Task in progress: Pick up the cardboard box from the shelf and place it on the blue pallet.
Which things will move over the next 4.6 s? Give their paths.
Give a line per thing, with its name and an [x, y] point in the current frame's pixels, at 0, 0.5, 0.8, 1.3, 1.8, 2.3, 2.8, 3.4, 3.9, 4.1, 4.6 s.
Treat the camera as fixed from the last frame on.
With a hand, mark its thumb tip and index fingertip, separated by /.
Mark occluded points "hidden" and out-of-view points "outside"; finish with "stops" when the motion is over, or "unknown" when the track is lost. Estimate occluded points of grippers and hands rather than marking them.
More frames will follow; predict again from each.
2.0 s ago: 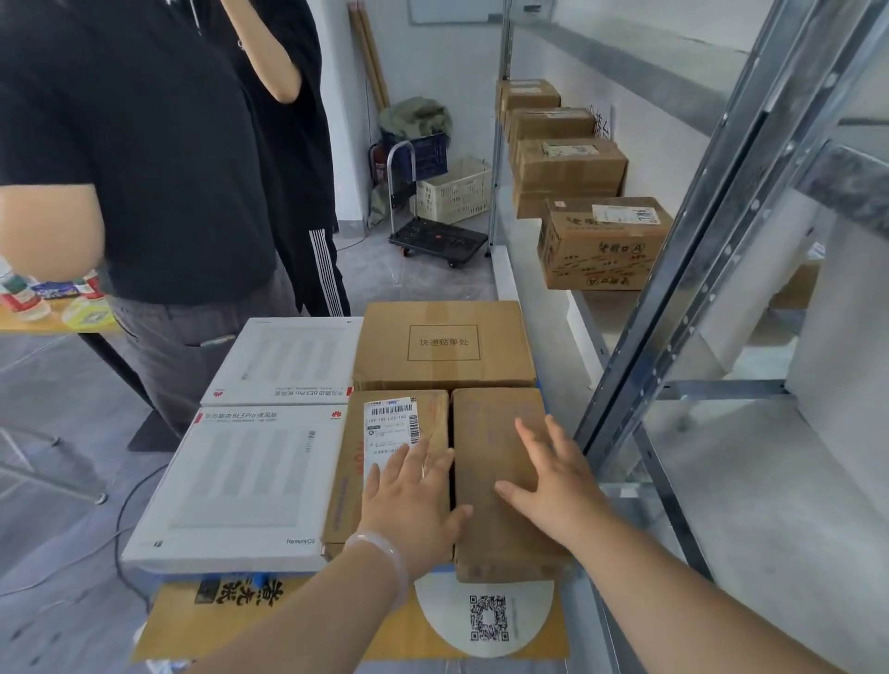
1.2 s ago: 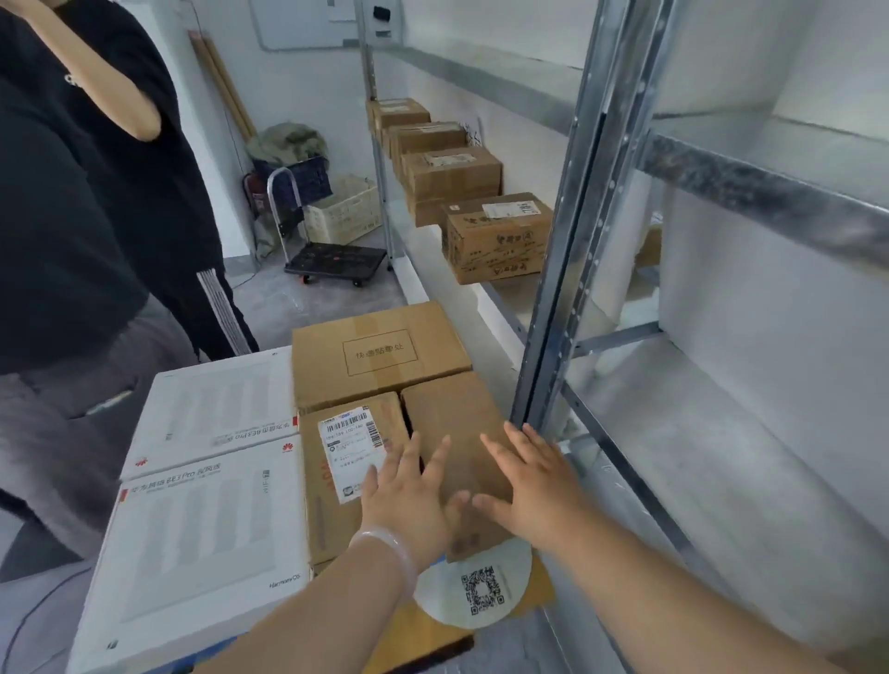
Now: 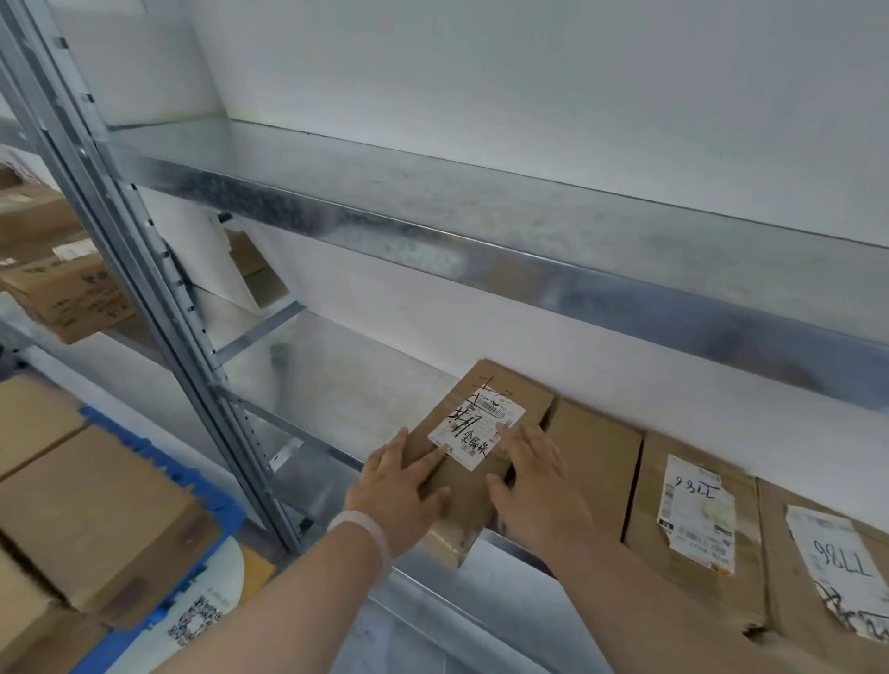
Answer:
long cardboard box with scribbled label: [472, 447] [427, 439] [398, 449] [104, 484] outside outside outside outside stops
small plain cardboard box: [590, 466] [590, 466] [590, 466] [590, 466] [590, 466] [590, 466] [590, 466] [590, 466] [590, 466] [590, 466] [576, 479]
left hand: [447, 485]/[442, 442] [349, 457]/[351, 424] [352, 464]/[323, 426] [42, 540]/outside outside outside outside outside [384, 495]/[361, 413] [525, 519]/[508, 440] [579, 491]/[568, 437]
right hand: [489, 467]/[500, 416] [475, 407]/[490, 368] [447, 418]/[460, 376] [181, 449]/[211, 366] outside outside outside outside [392, 520]/[438, 435] [546, 515]/[590, 458] [592, 516]/[631, 464]

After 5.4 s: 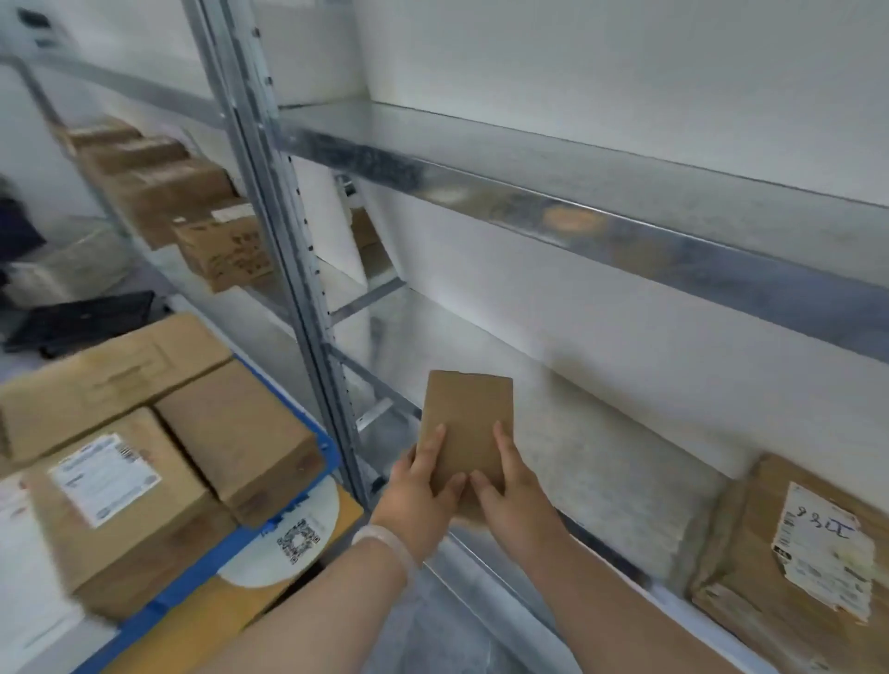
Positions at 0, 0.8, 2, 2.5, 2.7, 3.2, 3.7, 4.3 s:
small plain cardboard box: [467, 434] outside [41, 380] stops
small cardboard box with white and yellowish 7786 label: [806, 563] [806, 563] [806, 563] [806, 563] [806, 563] [806, 563] [806, 563] [761, 547]
left hand: [459, 468]/[438, 419] outside [11, 390]/outside [11, 389]/outside [24, 380]/outside [259, 444]/[238, 366] [573, 547]/[560, 438] [821, 611]/[782, 510]
right hand: [472, 469]/[496, 415] outside [33, 375]/[50, 336] [30, 380]/[48, 331] [35, 389]/[55, 319] [237, 484]/[288, 389] [574, 600]/[663, 516] outside

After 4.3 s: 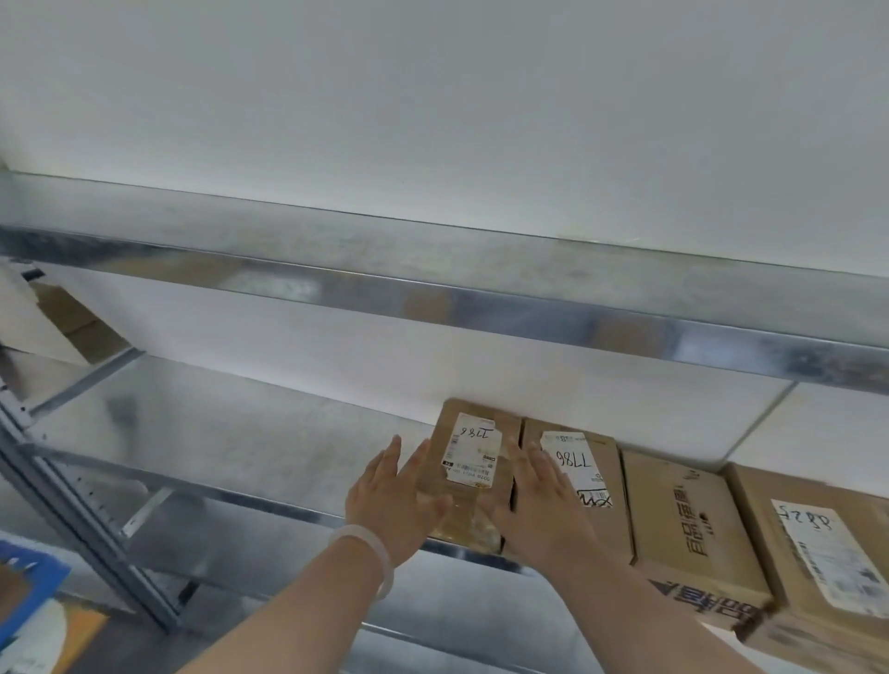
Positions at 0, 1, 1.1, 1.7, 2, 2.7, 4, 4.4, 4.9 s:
small cardboard box with white and yellowish 7786 label: [471, 470] [398, 459] [364, 464] [5, 502] outside outside outside stops
left hand: [449, 489]/[425, 433] [381, 476]/[363, 431] [348, 481]/[322, 437] outside outside outside outside [130, 489]/[94, 414] [409, 498]/[400, 422]
right hand: [482, 485]/[514, 428] [387, 472]/[413, 420] [353, 476]/[375, 421] outside outside outside outside [124, 515]/[176, 424] [433, 493]/[461, 434]

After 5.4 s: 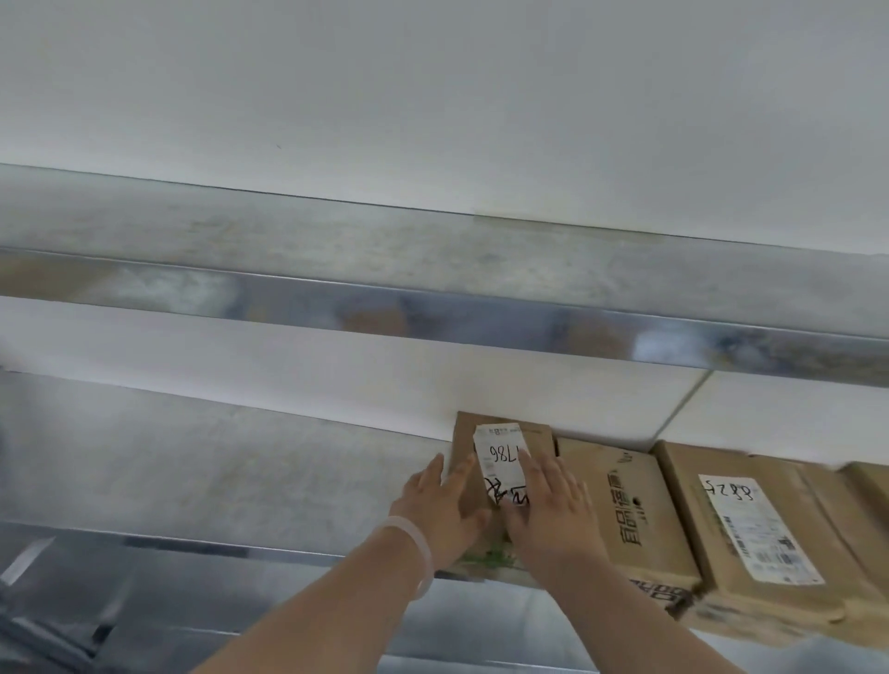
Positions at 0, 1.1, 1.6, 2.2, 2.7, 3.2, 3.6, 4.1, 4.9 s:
cardboard box with green tape and 7786 label: [501, 486] [45, 548] outside outside outside stops
cardboard box with black printed Chinese characters: [628, 517] [628, 517] [628, 517] [628, 517] [628, 517] [628, 517] [628, 517] [612, 512] [443, 468]
left hand: [488, 507]/[469, 448] outside unknown
right hand: [505, 489]/[525, 441] [25, 588]/[44, 500] outside outside outside [170, 530]/[213, 436] [486, 522]/[526, 460] [617, 523]/[636, 479] [447, 482]/[471, 436]

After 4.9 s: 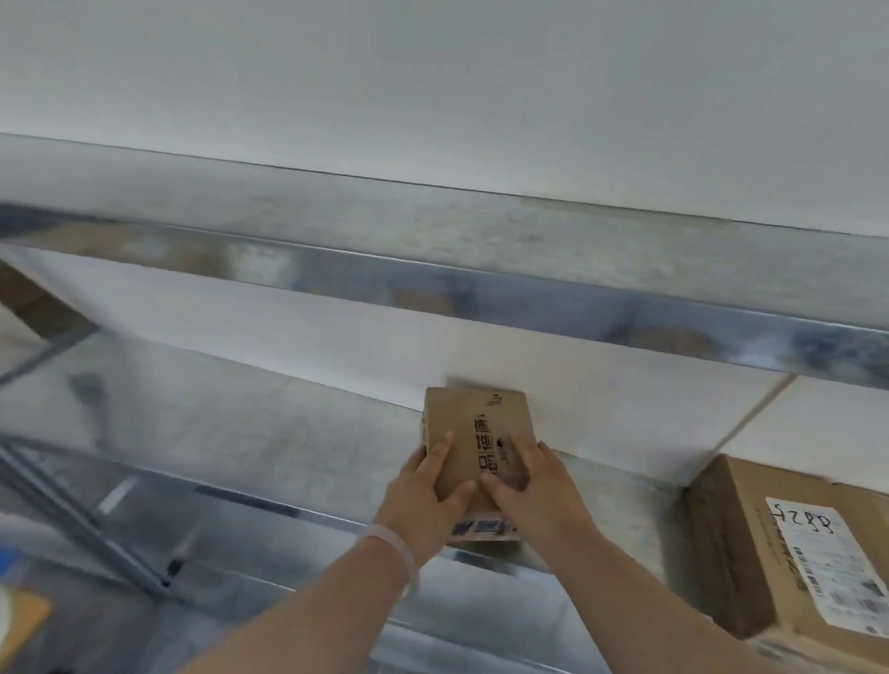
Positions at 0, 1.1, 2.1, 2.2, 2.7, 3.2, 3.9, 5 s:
cardboard box with black printed Chinese characters: [479, 456] outside outside stops
cardboard box with 8825 label: [803, 567] [803, 567] [803, 567] [803, 567] [803, 567] [803, 567] [803, 567] [773, 561]
left hand: [468, 478]/[448, 426] outside outside outside outside outside [356, 489]/[336, 408] [826, 610]/[773, 526]
right hand: [482, 470]/[510, 428] outside outside outside outside outside [339, 535]/[379, 438] [839, 593]/[857, 535]

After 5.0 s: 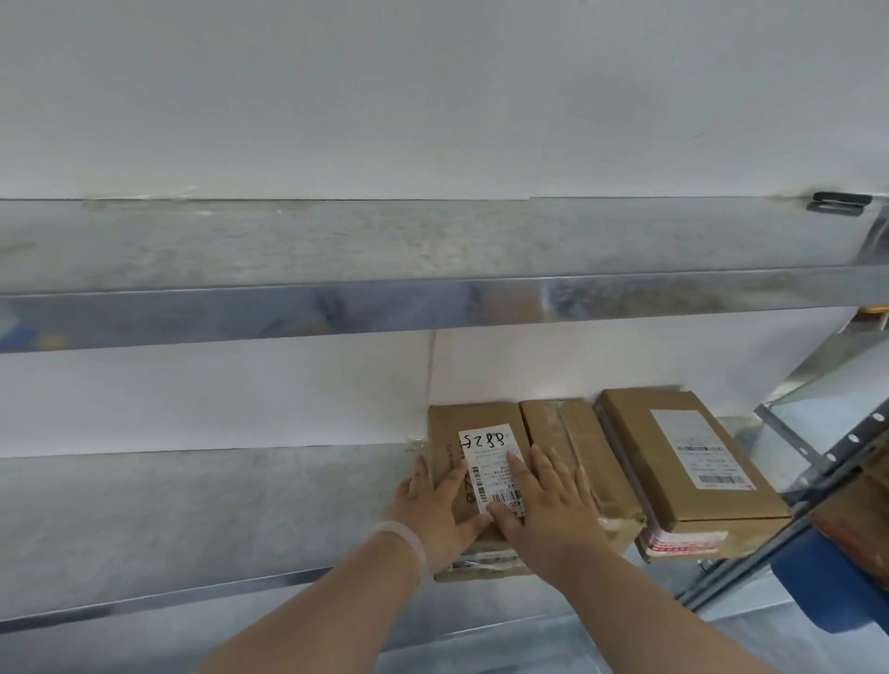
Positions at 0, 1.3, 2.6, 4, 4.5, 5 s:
cardboard box with 8825 label: [482, 482] outside hidden hidden hidden hidden
left hand: [488, 512]/[463, 454] outside unknown
right hand: [494, 494]/[512, 441] outside unknown

